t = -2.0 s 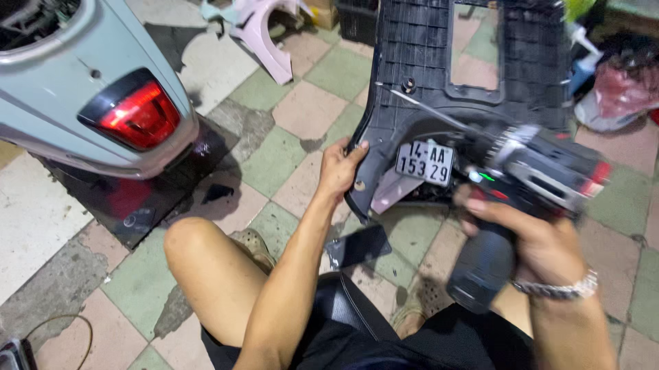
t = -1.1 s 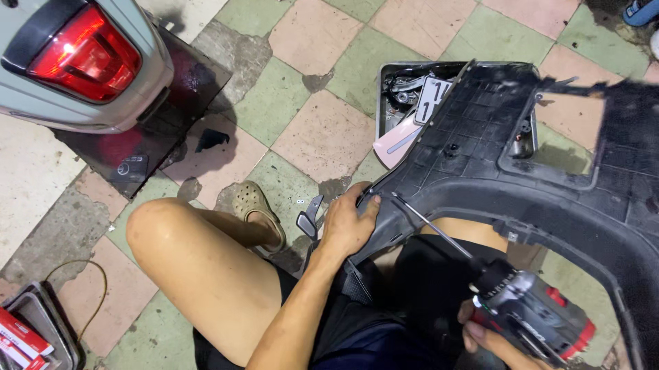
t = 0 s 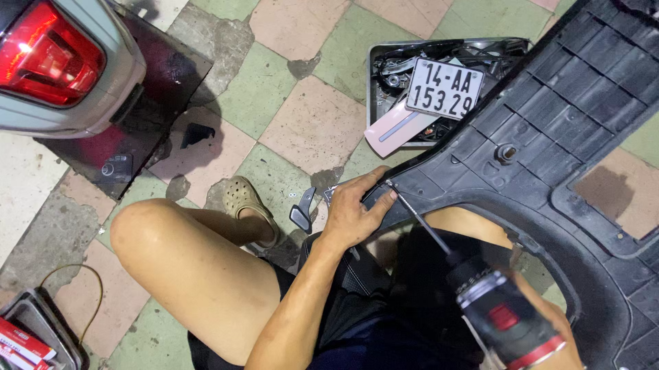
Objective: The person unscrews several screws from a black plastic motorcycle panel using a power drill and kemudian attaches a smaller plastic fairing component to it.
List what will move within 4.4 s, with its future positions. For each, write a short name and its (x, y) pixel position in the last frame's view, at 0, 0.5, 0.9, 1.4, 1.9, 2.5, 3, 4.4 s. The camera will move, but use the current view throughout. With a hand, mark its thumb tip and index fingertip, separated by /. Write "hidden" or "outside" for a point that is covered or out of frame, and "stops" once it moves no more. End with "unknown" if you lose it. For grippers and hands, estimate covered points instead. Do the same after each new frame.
cordless power drill: (499, 313) (524, 316) (535, 325) (554, 324) (654, 337) outside (589, 267) (415, 176)
large black plastic floorboard panel: (561, 170) (566, 180) (570, 183) (592, 196) (564, 216) (424, 130) (409, 137) (380, 105)
left hand: (395, 195)/(384, 167) (397, 196)/(386, 169) (395, 201)/(402, 184) (394, 202)/(392, 189) (373, 201)/(380, 215) (338, 150)/(346, 157) (333, 185)/(332, 187) (337, 152)/(330, 144)
right hand: (473, 316)/(481, 291) (465, 323)/(479, 311) (467, 333)/(473, 317) (496, 346)/(502, 303) (589, 348)/(578, 337) outside (517, 277)/(527, 241) (402, 193)/(401, 188)

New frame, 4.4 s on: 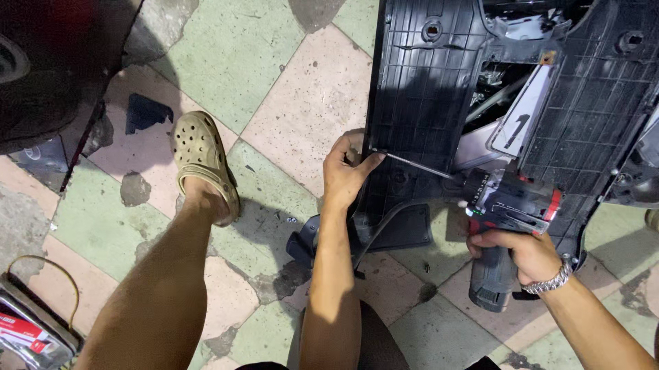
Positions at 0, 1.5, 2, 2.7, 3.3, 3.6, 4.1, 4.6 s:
cordless power drill: (507, 216) (508, 197) (511, 195) (560, 181) (582, 167) (565, 169) (597, 199) (637, 235)
large black plastic floorboard panel: (499, 128) (502, 131) (501, 134) (480, 158) (480, 158) (480, 158) (509, 212) (574, 243)
left hand: (382, 155)/(368, 137) (378, 155)/(365, 143) (377, 153)/(363, 143) (330, 133)/(332, 134) (264, 127)/(266, 131) (289, 148)/(288, 149) (479, 249)/(468, 217) (500, 272)/(495, 257)
right hand: (481, 241)/(479, 229) (483, 220)/(474, 212) (496, 218)/(482, 212) (544, 207)/(527, 195) (552, 193)/(521, 166) (529, 195)/(509, 190) (570, 225)/(545, 209) (620, 265)/(595, 237)

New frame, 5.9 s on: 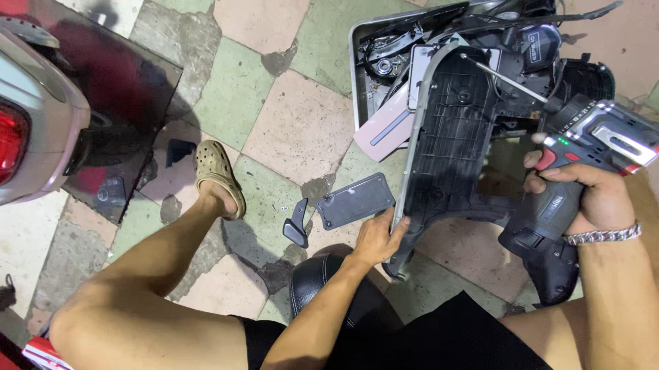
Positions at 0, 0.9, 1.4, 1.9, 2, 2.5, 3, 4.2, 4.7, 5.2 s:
cordless power drill: (587, 154) (595, 168) (598, 159) (546, 189) (551, 190) (530, 187) (516, 183) (495, 170) (486, 165) (480, 168)
large black plastic floorboard panel: (484, 175) (493, 186) (517, 164) (551, 154) (553, 154) (540, 156) (540, 156) (540, 156) (540, 156) (539, 168)
long curved black trim strip: (414, 144) (334, 126) (323, 129) stops
left hand: (407, 220)/(397, 219) (351, 187)/(333, 184) (478, 238)/(469, 228) (506, 257)/(496, 226) (494, 247)/(489, 228) (395, 229)/(393, 216) (424, 190)/(429, 180) (275, 201)/(276, 198) (362, 148)/(362, 147) (489, 68)/(479, 64)
right hand: (557, 179)/(541, 146) (562, 186)/(548, 162) (544, 177)/(570, 166) (496, 209)/(572, 177) (497, 208)/(570, 177) (488, 207)/(553, 170) (481, 201)/(544, 161) (473, 187)/(525, 150) (463, 181)/(520, 138) (458, 187)/(519, 143)

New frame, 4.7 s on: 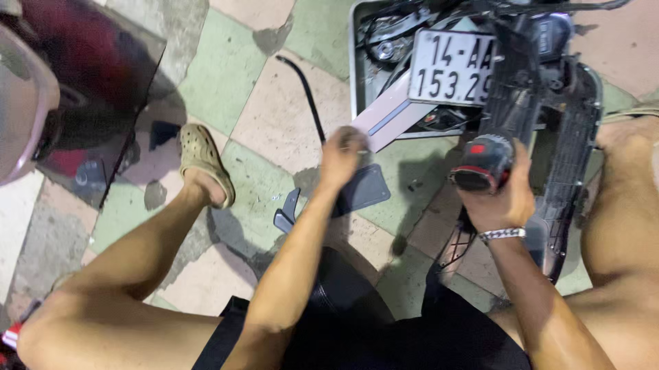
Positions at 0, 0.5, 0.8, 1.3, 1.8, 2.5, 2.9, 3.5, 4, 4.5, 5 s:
cordless power drill: (482, 164) (476, 167) (479, 171) (627, 323) outside outside outside (557, 365) outside (585, 333) (591, 347)
large black plastic floorboard panel: (535, 154) (533, 169) (540, 161) outside (647, 299) (610, 270) (619, 271) (613, 267) (612, 263) (600, 256) (596, 240)
small silver screw: hidden hidden hidden hidden hidden (407, 149) (407, 149) (399, 147) (397, 161) (395, 142) (390, 147)
left hand: (356, 140)/(356, 139) (491, 64)/(481, 59) (500, 52)/(492, 51) outside (404, 139)/(425, 110) (388, 149)/(405, 127) (386, 149)/(404, 127) (382, 149)/(400, 127) (380, 151)/(397, 131) (376, 150)/(394, 132) (371, 146)/(383, 123)
right hand: (458, 180)/(519, 138) (452, 186)/(517, 143) (457, 186)/(524, 148) (558, 289)/(589, 281) outside (491, 359)/(497, 331) (484, 361)/(500, 328) (477, 352)/(494, 322) outside/(501, 341) (521, 344)/(512, 309) (516, 359)/(517, 306)

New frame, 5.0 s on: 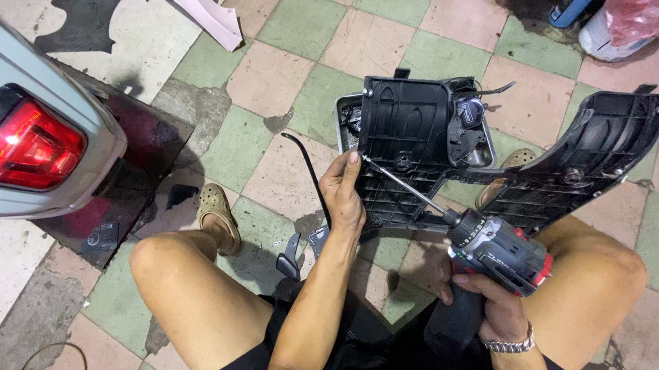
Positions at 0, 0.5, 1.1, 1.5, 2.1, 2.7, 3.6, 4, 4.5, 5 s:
cordless power drill: (494, 259) (506, 263) (502, 260) (498, 256) (534, 268) (552, 262) (529, 257) (527, 256) (530, 257) (542, 250)
large black plastic floorboard panel: (468, 185) (469, 185) (469, 185) (469, 185) (462, 181) (462, 192) (453, 214) (452, 213) (450, 219) (452, 220)
left hand: (356, 156)/(360, 148) (357, 161)/(355, 144) (357, 167)/(359, 165) (350, 164)/(353, 162) (360, 116)/(380, 110) (376, 105)/(395, 103) (360, 131)/(382, 130) (357, 136)/(379, 127) (357, 137)/(381, 136) (358, 137)/(379, 143)
right hand: (459, 281)/(453, 250) (478, 287)/(459, 266) (474, 290)/(457, 263) (472, 286)/(454, 255) (507, 296)/(487, 256) (506, 282)/(493, 234) (484, 286)/(471, 252) (487, 284)/(473, 244) (479, 278)/(477, 244) (487, 278)/(483, 252)

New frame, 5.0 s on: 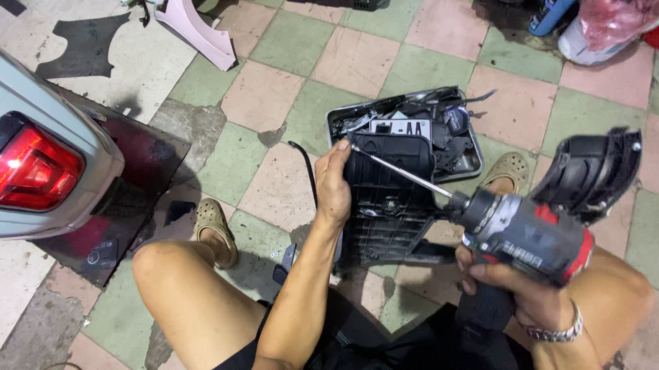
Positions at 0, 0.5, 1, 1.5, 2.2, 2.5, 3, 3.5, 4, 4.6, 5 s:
cordless power drill: (523, 242) (526, 249) (508, 244) (515, 219) (523, 206) (515, 208) (483, 232) (494, 276) (489, 278) (484, 259) (484, 232)
long curved black trim strip: (311, 177) (311, 177) (311, 177) (311, 177) (311, 177) (311, 177) (311, 177) (309, 196) (301, 181) stops
flat dark rectangular plastic plate: hidden hidden hidden hidden (342, 253) (342, 253) (342, 253) (342, 253) (333, 266) (345, 269) (345, 269)
left hand: (342, 145)/(363, 150) (334, 146)/(355, 142) (343, 157)/(350, 141) (318, 144)/(331, 149) (340, 189)/(344, 191) (337, 173)/(340, 173) (283, 254)/(283, 255) (325, 276)/(320, 285) (319, 287)/(307, 255) (274, 268)/(275, 266) (324, 206)/(316, 202)
right hand: (474, 272)/(469, 248) (488, 285)/(469, 237) (481, 277)/(457, 235) (483, 246)/(471, 191) (497, 226)/(482, 207) (493, 230)/(480, 214) (481, 244)/(474, 223) (509, 251)/(501, 253) (502, 257)/(496, 258) (494, 256)/(486, 238) (482, 246)/(477, 225)

